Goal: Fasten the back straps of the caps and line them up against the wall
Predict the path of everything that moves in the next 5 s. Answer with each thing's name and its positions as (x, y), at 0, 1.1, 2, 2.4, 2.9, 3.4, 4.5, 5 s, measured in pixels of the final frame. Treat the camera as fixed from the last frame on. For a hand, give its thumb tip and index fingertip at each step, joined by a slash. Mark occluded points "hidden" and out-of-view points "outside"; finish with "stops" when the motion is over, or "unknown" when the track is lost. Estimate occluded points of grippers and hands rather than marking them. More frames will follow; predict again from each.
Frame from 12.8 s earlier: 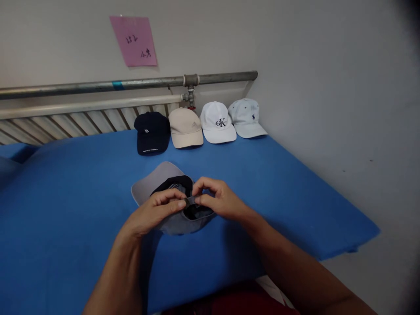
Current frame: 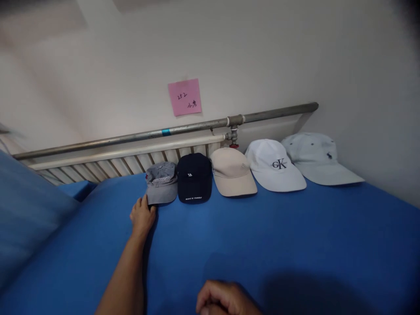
left hand: (152, 203)/(145, 195) (168, 266)/(160, 254) (204, 235)/(189, 213) (210, 246)/(175, 213) (210, 251)/(175, 216) (208, 247)/(178, 214) (238, 264)/(228, 237) unknown
right hand: (200, 310)/outside (266, 284)/(260, 286) (282, 226)/(278, 202) (324, 240)/(327, 195) (334, 245)/(342, 196) (320, 241)/(322, 196) (361, 206)/(360, 194) (357, 174)/(343, 173)

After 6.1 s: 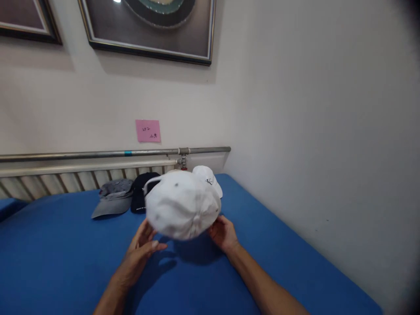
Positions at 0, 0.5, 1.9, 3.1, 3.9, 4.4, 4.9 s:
pale blue cap with polo logo: (183, 205) hidden (168, 229) (170, 228) (169, 228) (170, 232) (175, 240)
right hand: (218, 214)/(218, 213) (195, 218)/(191, 214) (181, 241)/(177, 238) (184, 250)/(179, 250) (174, 254)/(170, 256) (185, 242)/(179, 241) (197, 226)/(189, 227)

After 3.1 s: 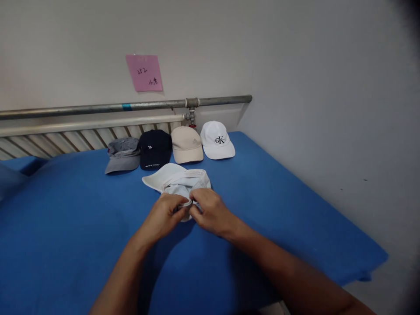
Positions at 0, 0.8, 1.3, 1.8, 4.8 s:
pale blue cap with polo logo: (180, 186) (179, 186) (179, 190) (185, 196) hidden
left hand: (188, 206)/(191, 209) (180, 212)/(189, 195) (187, 209)/(191, 212) (180, 211)/(188, 207) (192, 190)/(189, 187)
right hand: (196, 205)/(191, 205) (185, 208)/(182, 210) (197, 198)/(190, 196) (208, 183)/(200, 184) unknown

